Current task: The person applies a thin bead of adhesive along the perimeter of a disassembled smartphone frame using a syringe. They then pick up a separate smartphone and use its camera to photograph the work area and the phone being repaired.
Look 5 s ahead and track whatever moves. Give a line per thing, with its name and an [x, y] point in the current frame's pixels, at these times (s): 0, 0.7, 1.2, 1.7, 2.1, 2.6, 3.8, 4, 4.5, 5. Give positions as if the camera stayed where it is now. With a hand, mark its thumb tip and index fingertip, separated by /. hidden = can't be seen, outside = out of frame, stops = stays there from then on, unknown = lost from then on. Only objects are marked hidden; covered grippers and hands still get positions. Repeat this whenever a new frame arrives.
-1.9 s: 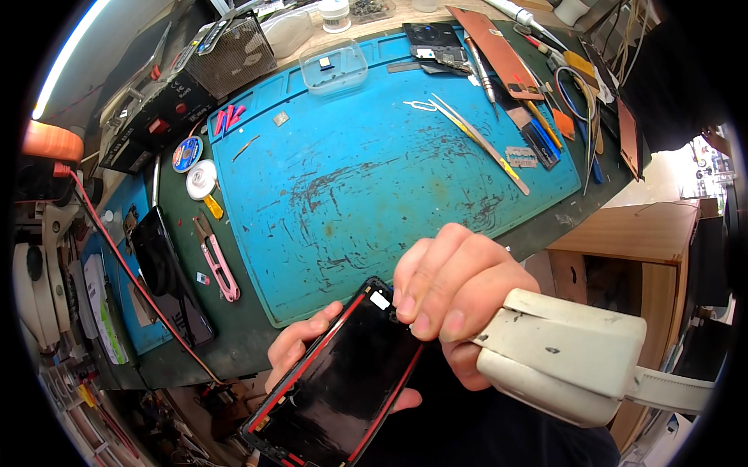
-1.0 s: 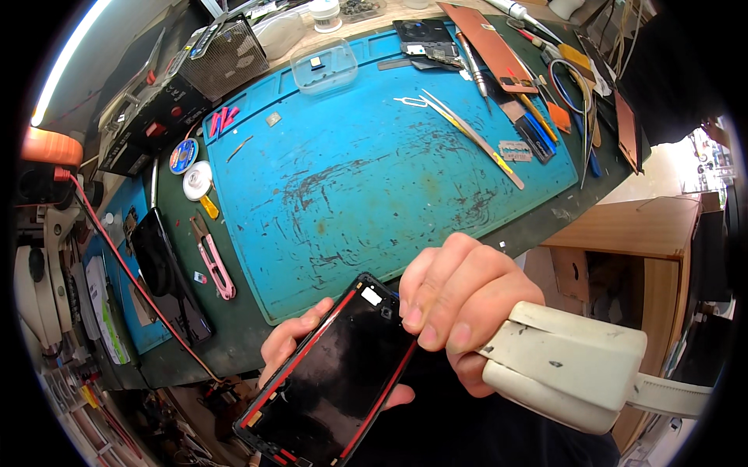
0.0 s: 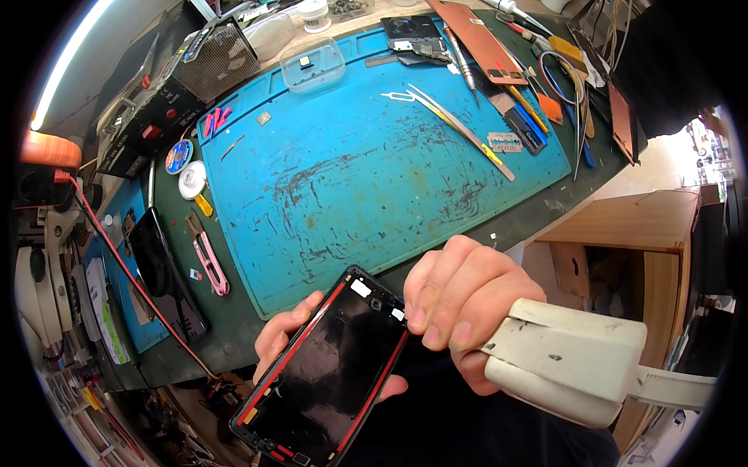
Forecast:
disassembled black phone frame with red strips: [324, 369] [326, 373] [328, 374] [327, 371] [313, 367] [354, 337] [352, 360] [346, 361] [350, 361] [353, 361]
cream adhesive syringe gun with blue tip: [553, 360] [561, 363] [561, 357] [560, 344] [542, 297] [503, 285] [557, 308] [519, 310] [468, 289] [462, 304]
left hand: [391, 399]/[353, 318] [399, 394]/[352, 317] [404, 400]/[345, 317] [393, 391]/[299, 305] [382, 375]/[273, 313] [280, 340]/[319, 283] [275, 385]/[399, 328] [260, 386]/[396, 334] [280, 385]/[413, 331] [286, 389]/[411, 329]
right hand: [452, 374]/[454, 348] [462, 376]/[469, 350] [468, 370]/[474, 346] [469, 364]/[467, 331] [495, 384]/[432, 314] [468, 379]/[405, 297] [460, 373]/[433, 222] [417, 368]/[408, 252] [371, 344]/[354, 247] [369, 347]/[352, 253]

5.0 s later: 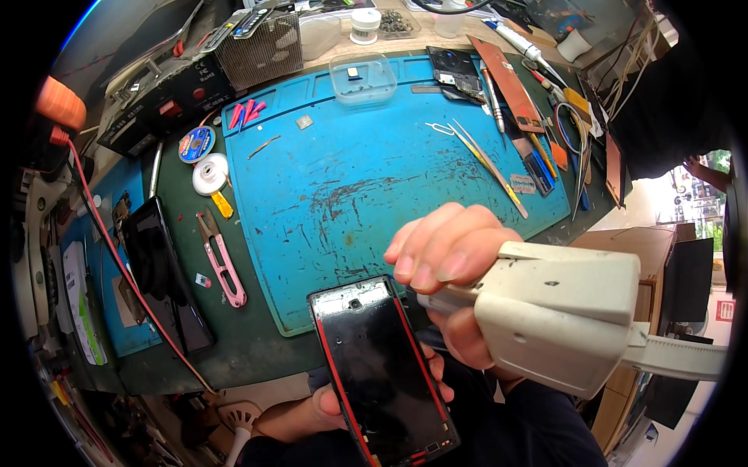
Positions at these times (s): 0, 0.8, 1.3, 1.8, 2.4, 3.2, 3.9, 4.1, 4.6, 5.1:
disassembled black phone frame with red strips: [380, 375] [392, 366] hidden hidden hidden hidden hidden hidden [392, 360] [392, 359]
cream adhesive syringe gun with blue tip: [548, 315] [542, 325] [544, 334] [549, 340] [553, 351] [558, 365] [566, 376] [567, 380] [575, 386] [580, 393]
left hand: [315, 404]/[429, 344] [365, 404]/[431, 337] unknown
right hand: [464, 356]/[455, 276] [426, 334]/[445, 292] [447, 345]/[452, 304] [449, 340]/[459, 310] [436, 340]/[461, 327] [441, 355]/[478, 347] [476, 389]/[488, 356] [484, 400]/[491, 362] [496, 403]/[498, 373] [502, 406]/[511, 383]

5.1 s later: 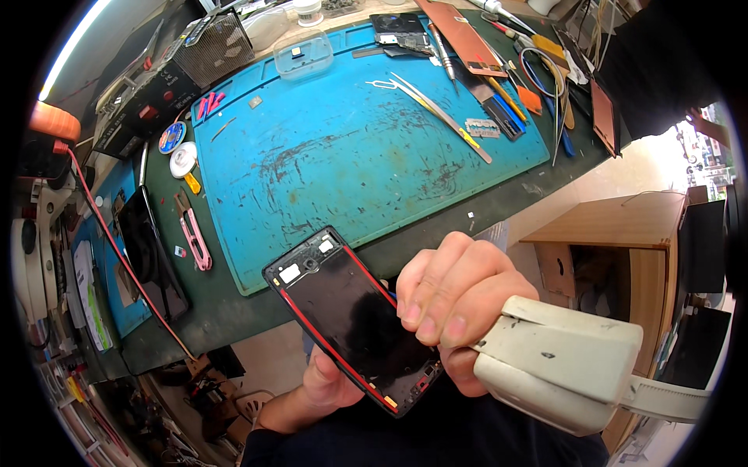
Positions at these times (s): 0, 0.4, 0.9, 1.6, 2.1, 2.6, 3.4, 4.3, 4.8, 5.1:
disassembled black phone frame with red strips: [352, 322] [354, 321] [355, 322] [355, 325] [354, 329] [349, 332] [336, 331] [264, 343] stops
cream adhesive syringe gun with blue tip: [550, 364] [560, 370] [572, 380] [583, 393] [592, 402] [595, 403] [592, 398] [585, 273] [534, 230] [531, 229]
left hand: [306, 362]/[381, 299] [306, 357]/[381, 298] [323, 363]/[382, 287] [323, 373]/[372, 276] [328, 385]/[362, 272] [327, 405]/[365, 276] [323, 404]/[353, 272] [303, 410]/[239, 267] [295, 408]/[228, 265] [297, 408]/[231, 262]
right hand: [438, 371]/[448, 342] [451, 378]/[463, 352] [481, 399]/[483, 361] [498, 412]/[502, 379] [515, 426]/[516, 393] [519, 436]/[521, 397] [508, 418]/[517, 392] [518, 346]/[509, 234] [463, 300]/[432, 235] [461, 301]/[430, 236]

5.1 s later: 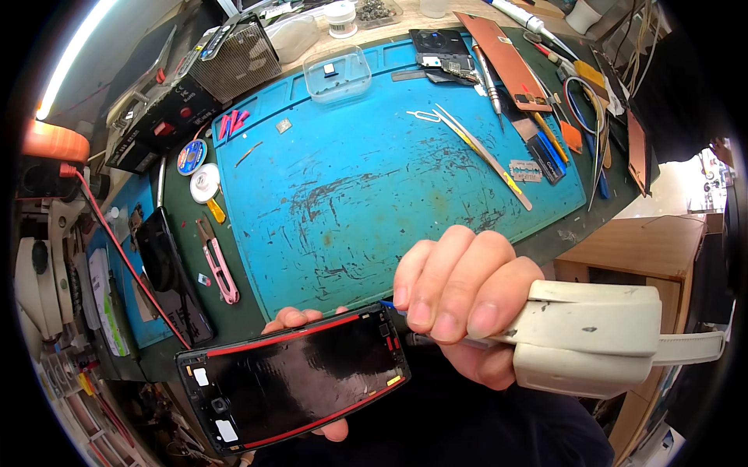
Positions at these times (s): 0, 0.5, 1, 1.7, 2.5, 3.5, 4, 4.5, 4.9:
disassembled black phone frame with red strips: [293, 379] [295, 380] [294, 380] [299, 386] [303, 386] [311, 389] stops
cream adhesive syringe gun with blue tip: [573, 336] [580, 337] [576, 333] [568, 338] [550, 341] [542, 346] [539, 350] [544, 353] [552, 353]
left hand: [324, 440]/[261, 302] [331, 443]/[268, 308] [335, 444]/[271, 314] [308, 449]/[314, 317] [323, 452]/[317, 329] [337, 454]/[383, 359] [347, 455]/[382, 353] [374, 453]/[389, 357] unknown
right hand: [499, 391]/[481, 333] [513, 392]/[491, 337] [507, 389]/[485, 335] [489, 381]/[468, 329] [455, 383]/[438, 320] [430, 365]/[431, 325] [426, 366]/[435, 331] [431, 372]/[443, 340] [446, 370]/[455, 342]

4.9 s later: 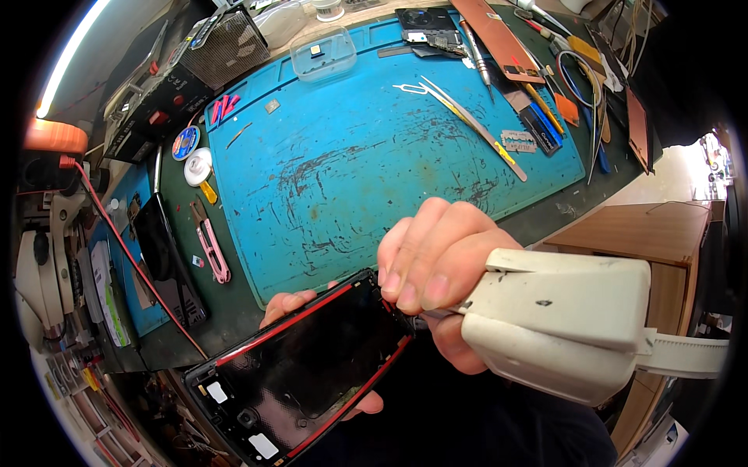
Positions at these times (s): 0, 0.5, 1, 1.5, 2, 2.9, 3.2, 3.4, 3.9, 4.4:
disassembled black phone frame with red strips: [301, 368] [300, 368] [299, 368] [298, 367] [282, 323] [312, 220] stops
cream adhesive syringe gun with blue tip: [547, 323] [544, 333] [543, 337] [553, 331] [660, 263] [607, 256] [573, 312] [594, 303] [606, 34] [555, 11]
right hand: [426, 341]/[436, 310] [434, 361]/[436, 319] [436, 361]/[436, 317] [449, 355]/[442, 314] [670, 310]/[686, 207] [630, 248]/[658, 215] [613, 294]/[633, 262] [623, 291]/[648, 252] [618, 57]/[625, 34] [526, 20]/[537, 10]

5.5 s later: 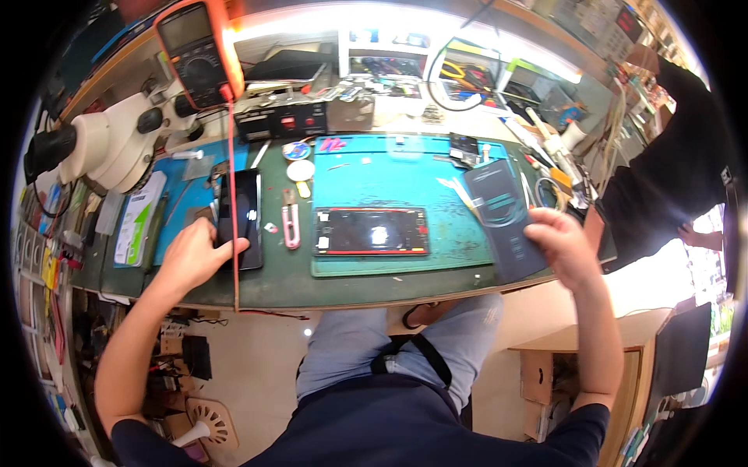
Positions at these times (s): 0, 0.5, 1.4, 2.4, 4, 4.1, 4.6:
black smartphone: [241, 219] [196, 237] [288, 257] [347, 246] [389, 237] [389, 238] [405, 260]
replacement screen with copper back and printed film: [506, 219] [473, 245] [473, 201] [468, 241] [483, 227] stops
left hand: [246, 246]/[209, 245] [182, 246]/[192, 235] [261, 329]/[280, 255] [320, 327]/[330, 255] [317, 259]/[384, 250] [316, 259]/[385, 251] [336, 273]/[390, 258]
right hand: [528, 228]/[521, 215] [494, 257]/[482, 242] [487, 221]/[471, 203] [491, 251]/[492, 229] [417, 350]/[409, 306] [417, 352]/[407, 308] [444, 283]/[458, 223]

